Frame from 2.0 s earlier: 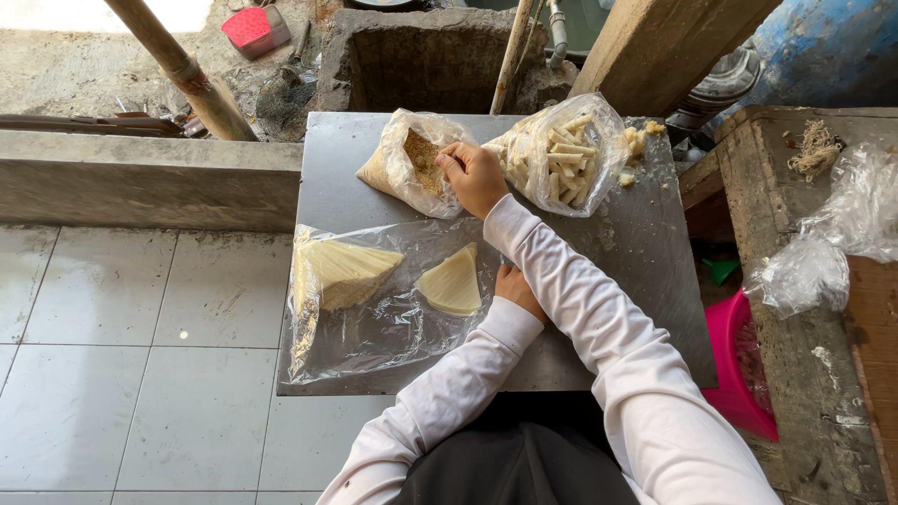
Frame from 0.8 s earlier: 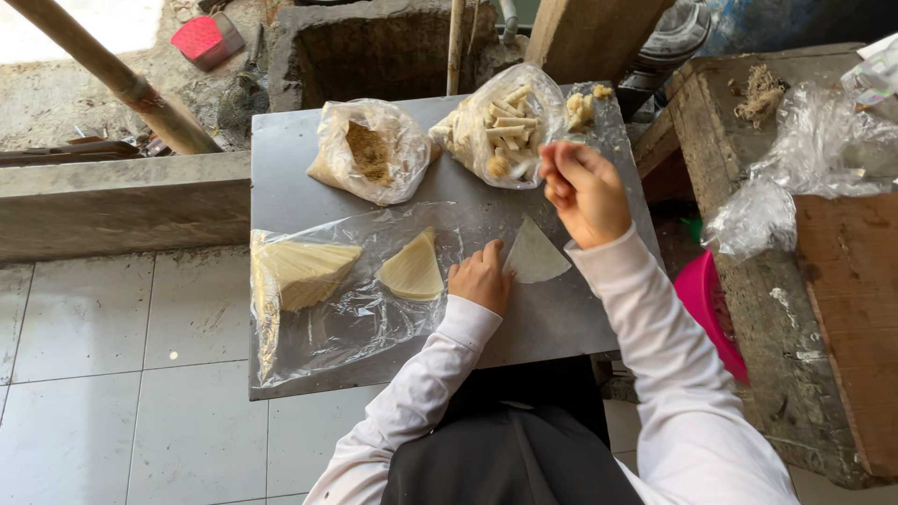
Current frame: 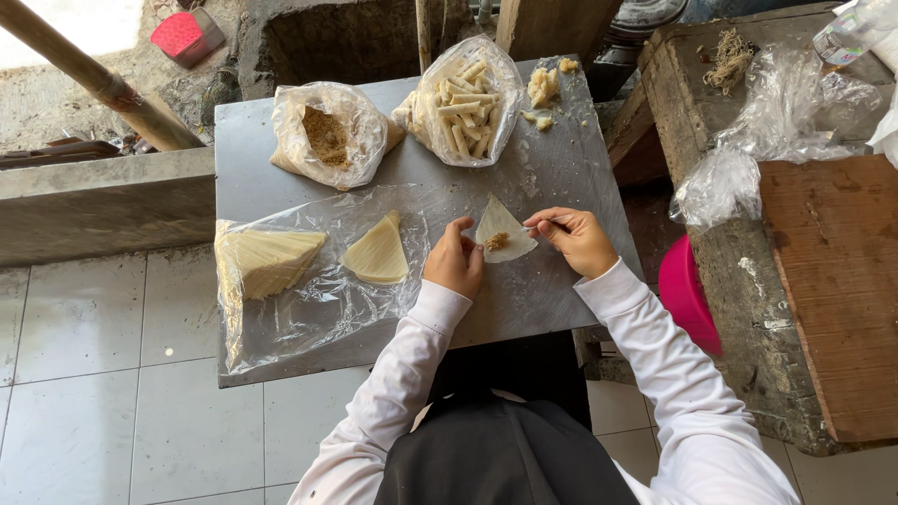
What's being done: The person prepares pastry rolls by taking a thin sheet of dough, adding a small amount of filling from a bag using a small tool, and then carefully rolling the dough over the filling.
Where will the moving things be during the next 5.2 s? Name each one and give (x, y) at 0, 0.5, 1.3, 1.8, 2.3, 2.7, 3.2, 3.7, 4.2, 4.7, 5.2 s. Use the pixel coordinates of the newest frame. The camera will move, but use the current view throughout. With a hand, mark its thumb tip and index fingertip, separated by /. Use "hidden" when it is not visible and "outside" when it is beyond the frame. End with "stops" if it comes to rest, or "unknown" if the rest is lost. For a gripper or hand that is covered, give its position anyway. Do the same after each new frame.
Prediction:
small clear plastic spoon: (519, 231) (489, 172) (328, 158) stops
thin dough sheet for a filled roll: (502, 234) (497, 231) (499, 232) (496, 220) (496, 228) (491, 224) (493, 216) (491, 216) (493, 214) (490, 204) (488, 195)
left hand: (479, 248)/(468, 221) (470, 244)/(468, 222) (478, 248)/(478, 218) (494, 247)/(494, 220) (486, 245)/(494, 225) (486, 229)/(482, 205) (489, 232)/(485, 215) (488, 231)/(487, 215) (483, 224)/(483, 211) (483, 209)/(479, 193) (444, 187)/(424, 171)
right hand: (540, 223)/(528, 223) (514, 170)/(492, 166) (527, 217)/(532, 206) (506, 241)/(506, 234) (501, 259)/(501, 242) (496, 233)/(502, 219) (502, 230)/(506, 227) (499, 232)/(504, 225) (498, 223)/(505, 213) (498, 205)/(502, 198) (488, 198)/(493, 182)

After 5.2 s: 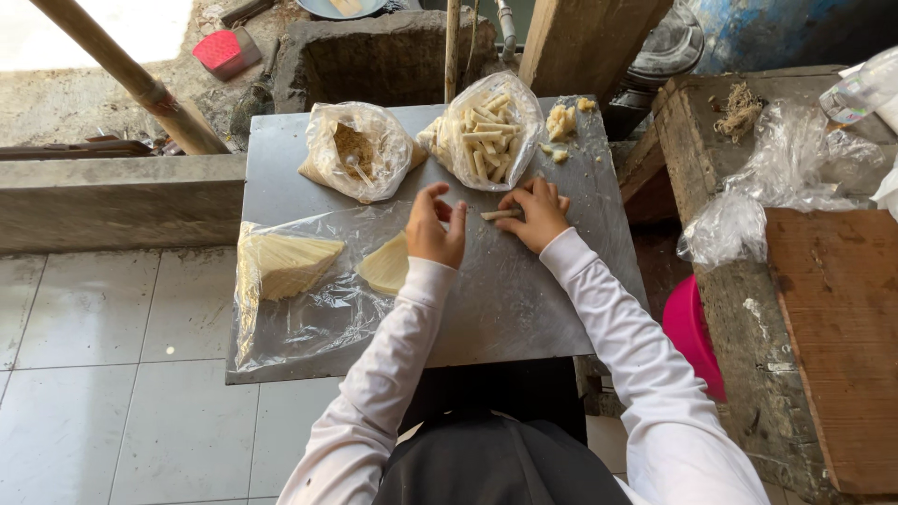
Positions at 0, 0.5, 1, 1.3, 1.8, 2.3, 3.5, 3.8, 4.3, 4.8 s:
plastic bag of pastry rolls: (487, 135) (486, 129) (476, 107) (481, 130) stops
small stack of triangular dough sheets: (384, 267) (384, 267) (384, 267) (384, 267) (391, 272) (400, 262) (478, 269) (476, 263) (476, 269) (465, 276)
left hand: (463, 202)/(446, 185) (470, 123)/(433, 95) (432, 84)/(420, 73) (407, 197)/(393, 177) (381, 261)/(384, 242) (390, 267)/(397, 244) (467, 263)/(489, 260) (453, 248)/(496, 263) (481, 301)/(488, 279) (465, 295)/(472, 273)
right hand: (503, 218)/(509, 203) (521, 96)/(531, 93) (527, 90)/(538, 67) (547, 141)/(577, 112) (557, 252)/(571, 229) (500, 290)/(515, 257) (491, 276)/(501, 250) (482, 299)/(483, 289) (487, 308)/(492, 300) (523, 227)/(514, 216)

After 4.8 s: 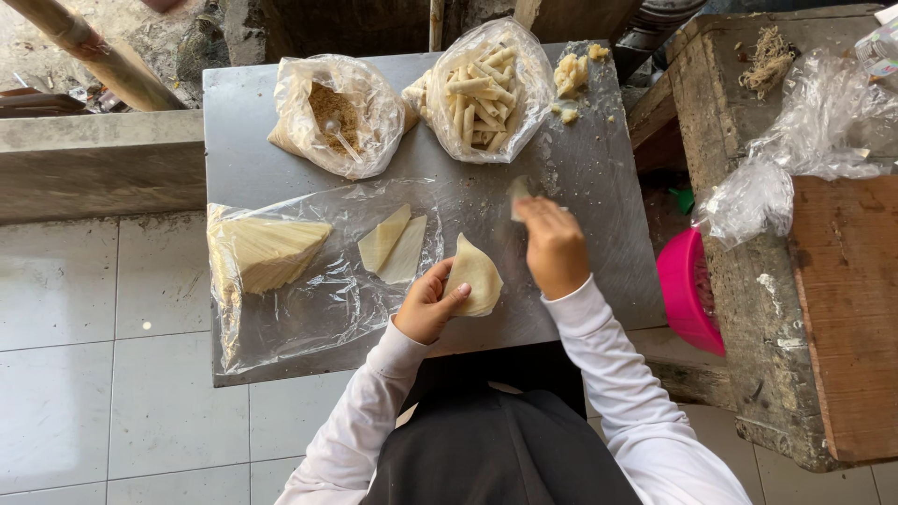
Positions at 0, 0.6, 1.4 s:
thin triangular dough sheet: (521, 198) (521, 220) (521, 220)
left hand: (468, 286)/(473, 260) (442, 251)/(481, 247) (493, 280)/(492, 253)
right hand: (532, 212)/(521, 199) (500, 281)/(504, 252) (496, 294)/(499, 284)

